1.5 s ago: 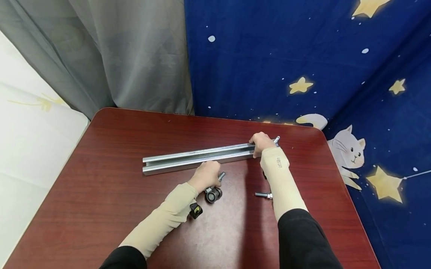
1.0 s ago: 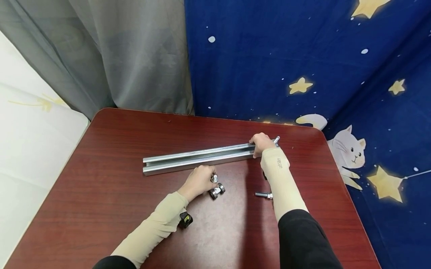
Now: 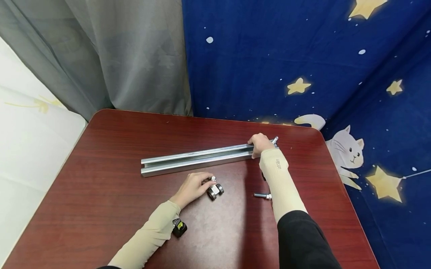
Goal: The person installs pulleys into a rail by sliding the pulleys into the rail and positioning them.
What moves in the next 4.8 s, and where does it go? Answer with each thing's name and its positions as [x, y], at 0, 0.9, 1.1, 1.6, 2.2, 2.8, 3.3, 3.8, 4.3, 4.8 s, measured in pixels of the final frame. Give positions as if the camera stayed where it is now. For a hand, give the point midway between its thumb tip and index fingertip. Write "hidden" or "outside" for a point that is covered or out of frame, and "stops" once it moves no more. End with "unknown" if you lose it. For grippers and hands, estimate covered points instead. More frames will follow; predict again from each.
four-wheel metal pulley with bolt: [215, 190] [213, 186] [213, 186] [212, 186] [200, 184] [166, 183] [140, 185] [126, 182] [126, 172] [132, 167]
left hand: [211, 182] [208, 183] [208, 183] [207, 183] [194, 178] [156, 176] [128, 178] [111, 175] [113, 165] [119, 159]

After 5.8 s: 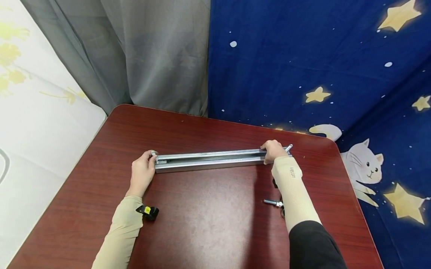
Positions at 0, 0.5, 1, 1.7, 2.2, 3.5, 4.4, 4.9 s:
four-wheel metal pulley with bolt: [158, 160] [162, 159] [160, 159] [159, 159] [159, 159] [158, 160] [163, 159] [169, 158]
left hand: [151, 154] [156, 154] [154, 154] [158, 165] [157, 165] [156, 167] [157, 167] [158, 164]
right hand: [260, 155] [259, 155] [259, 155] [260, 156] [253, 157] [151, 157] [156, 156] [164, 156]

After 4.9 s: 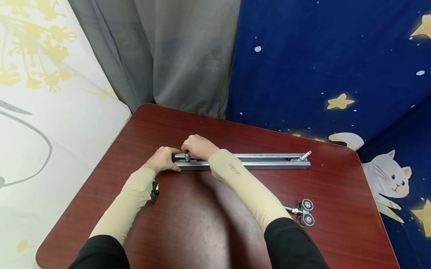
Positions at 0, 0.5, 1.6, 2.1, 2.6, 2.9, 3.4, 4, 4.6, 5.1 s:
four-wheel metal pulley with bolt: [187, 157] [194, 158] [209, 158] [210, 158] [214, 157] [227, 158] [239, 157] [252, 158] stops
right hand: [184, 154] [190, 154] [207, 153] [208, 153] [214, 153] [227, 153] [239, 153] [253, 153] [256, 153] [268, 157]

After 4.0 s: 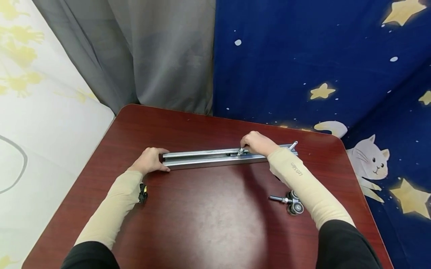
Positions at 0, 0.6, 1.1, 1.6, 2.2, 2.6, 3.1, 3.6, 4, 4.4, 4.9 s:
four-wheel metal pulley with bolt: [290, 202] [290, 202] [290, 202] [290, 202] [290, 202] [290, 202] [290, 202] [293, 201] [289, 199] [273, 195] [252, 191]
left hand: [165, 162] [165, 162] [166, 162] [165, 162] [182, 156] [245, 176] [275, 194] [272, 200] [267, 198] [252, 194] [233, 191]
right hand: [240, 148] [243, 147] [256, 151] [260, 152] stops

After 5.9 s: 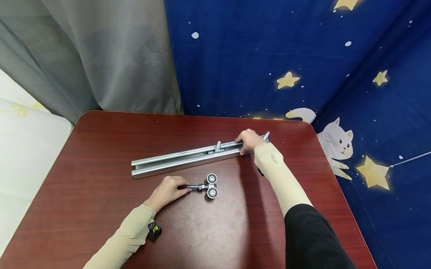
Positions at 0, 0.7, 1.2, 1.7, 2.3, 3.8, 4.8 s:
four-wheel metal pulley with bolt: [207, 187] [218, 186] [222, 187] [222, 188] [225, 188] [219, 185] [182, 185]
left hand: [187, 189] [211, 182] [222, 181] [223, 181] [223, 181] [217, 182] [174, 180]

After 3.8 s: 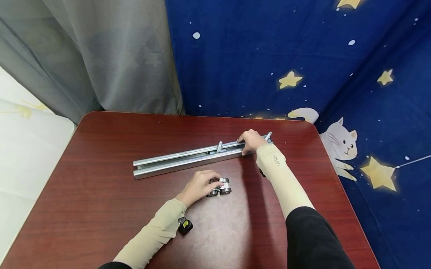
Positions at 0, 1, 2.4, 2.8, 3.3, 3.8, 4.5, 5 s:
four-wheel metal pulley with bolt: [221, 186] [183, 186] [117, 185] [115, 178] [118, 170] [123, 168] [131, 165] [137, 162]
left hand: [218, 183] [175, 181] [100, 179] [97, 172] [101, 163] [109, 160] [121, 158] [128, 156]

